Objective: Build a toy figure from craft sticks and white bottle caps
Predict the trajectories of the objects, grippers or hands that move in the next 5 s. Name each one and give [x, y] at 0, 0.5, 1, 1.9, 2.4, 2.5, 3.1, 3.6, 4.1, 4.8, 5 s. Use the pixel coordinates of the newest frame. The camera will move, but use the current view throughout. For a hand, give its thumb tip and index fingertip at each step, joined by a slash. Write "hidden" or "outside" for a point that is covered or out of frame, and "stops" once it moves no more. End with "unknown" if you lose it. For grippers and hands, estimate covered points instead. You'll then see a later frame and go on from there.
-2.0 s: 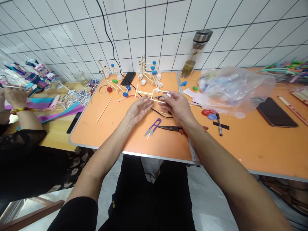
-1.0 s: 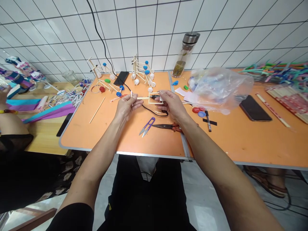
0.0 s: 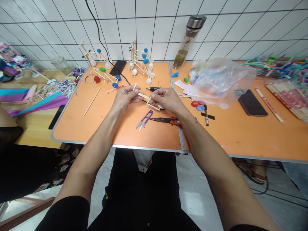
wooden stick frame with white bottle cap: [148, 99] [151, 90] [149, 88] [151, 87] [149, 89] [149, 89] [148, 90] [138, 85] [138, 84] [136, 83] [134, 83]
left hand: [143, 88]/[139, 89] [139, 81]/[138, 84] [151, 90]/[147, 95] [150, 94]/[148, 93] [149, 89]/[144, 94] [149, 90]/[144, 94] [147, 89]/[144, 94] [138, 85]/[136, 89] [138, 83]/[135, 89] [136, 82]/[134, 87] [135, 81]/[132, 86]
right hand: [148, 96]/[150, 99] [152, 86]/[154, 93] [152, 82]/[153, 90] [153, 81]/[154, 90] [151, 84]/[153, 92] [150, 87]/[153, 94] [149, 91]/[152, 94] [145, 95]/[149, 93] [146, 99]/[148, 92] [149, 101]/[148, 93] [145, 104]/[145, 96]

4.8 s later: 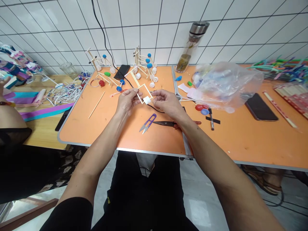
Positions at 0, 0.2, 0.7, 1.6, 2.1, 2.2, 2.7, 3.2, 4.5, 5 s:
wooden stick frame with white bottle cap: [140, 87] [138, 87] [141, 87] [152, 93] [152, 93] [152, 93] [151, 92] [150, 91] [154, 92] [151, 90]
left hand: [140, 86]/[138, 91] [138, 85]/[136, 90] [143, 87]/[140, 91] [151, 91]/[147, 97] [151, 92]/[147, 98] [151, 91]/[147, 97] [151, 91]/[146, 97] [149, 91]/[145, 96] [154, 92]/[149, 98] [150, 90]/[147, 95]
right hand: [152, 104]/[151, 96] [149, 107]/[149, 99] [147, 103]/[151, 96] [154, 92]/[157, 96] [153, 92]/[156, 96] [153, 92]/[156, 96] [154, 89]/[156, 97] [153, 89]/[156, 97] [150, 94]/[154, 97] [152, 91]/[156, 95]

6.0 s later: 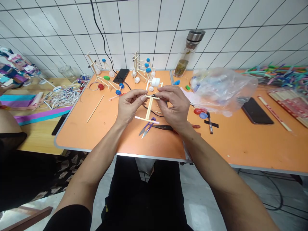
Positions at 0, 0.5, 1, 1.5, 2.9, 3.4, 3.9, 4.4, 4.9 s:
wooden stick frame with white bottle cap: [152, 99] [152, 93] [152, 95] [149, 98] stops
left hand: [148, 97]/[147, 93] [147, 93]/[145, 93] [150, 94]/[145, 97] [148, 96]/[144, 101] [148, 93]/[143, 102] stops
right hand: [159, 98]/[154, 97] [153, 96]/[154, 98] [152, 95]/[156, 100] [149, 96]/[153, 104] stops

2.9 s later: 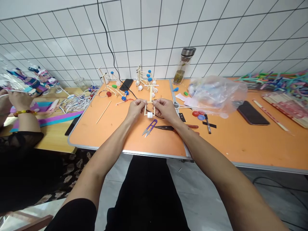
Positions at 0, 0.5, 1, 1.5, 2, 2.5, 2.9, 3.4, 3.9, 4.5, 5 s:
wooden stick frame with white bottle cap: [151, 101] [151, 101] [150, 103] [151, 102] [151, 101] [151, 101] [143, 96] [142, 96] [142, 95] [142, 94] [146, 96]
left hand: [150, 97]/[146, 105] [151, 100]/[148, 106] [150, 100]/[148, 106] [151, 100]/[149, 106] [151, 101]/[148, 106] [150, 99]/[147, 105] [142, 94]/[141, 100] [141, 93]/[140, 99] [142, 91]/[140, 99] [141, 91]/[139, 99] [144, 93]/[143, 100]
right hand: [150, 100]/[155, 107] [151, 101]/[155, 107] [152, 100]/[154, 108] [152, 101]/[156, 107] [151, 101]/[155, 107] [151, 99]/[155, 107] [148, 104]/[153, 109] [149, 108]/[153, 109] [151, 108]/[153, 109] [155, 108]/[159, 101] [153, 110]/[157, 101]

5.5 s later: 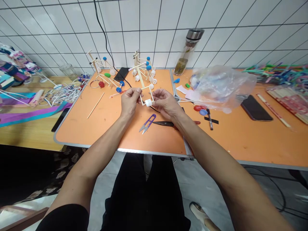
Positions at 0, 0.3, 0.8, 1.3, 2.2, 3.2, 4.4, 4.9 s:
wooden stick frame with white bottle cap: [143, 87] [144, 87] [143, 87] [141, 87] [151, 94] [109, 108] stops
left hand: [142, 84]/[140, 93] [143, 85]/[141, 94] [143, 85]/[140, 94] [140, 84]/[139, 93] [151, 94]/[147, 100] [108, 109]/[105, 113] [102, 110]/[103, 111] [110, 111]/[107, 113]
right hand: [151, 105]/[155, 94] [150, 105]/[155, 94] [150, 105]/[154, 95] [155, 103]/[155, 95] [150, 93]/[155, 99] [154, 100]/[152, 100] stops

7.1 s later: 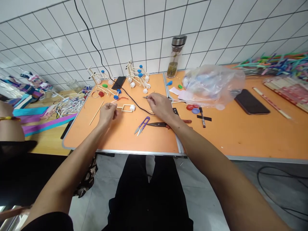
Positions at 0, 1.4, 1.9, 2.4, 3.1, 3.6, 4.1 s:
red and clear chopstick wrapper: [119, 99] [119, 99] [119, 99] [119, 99] [119, 99] [119, 98] [112, 81]
left hand: [118, 103]/[115, 108] [113, 98]/[116, 96] [112, 99]/[116, 97] [104, 99]/[106, 96] [99, 98]/[100, 95] [114, 103]/[114, 103] [111, 88]/[110, 93]
right hand: [150, 99]/[147, 100] [159, 101]/[159, 99] [160, 100]/[160, 98] [162, 100]/[161, 98] stops

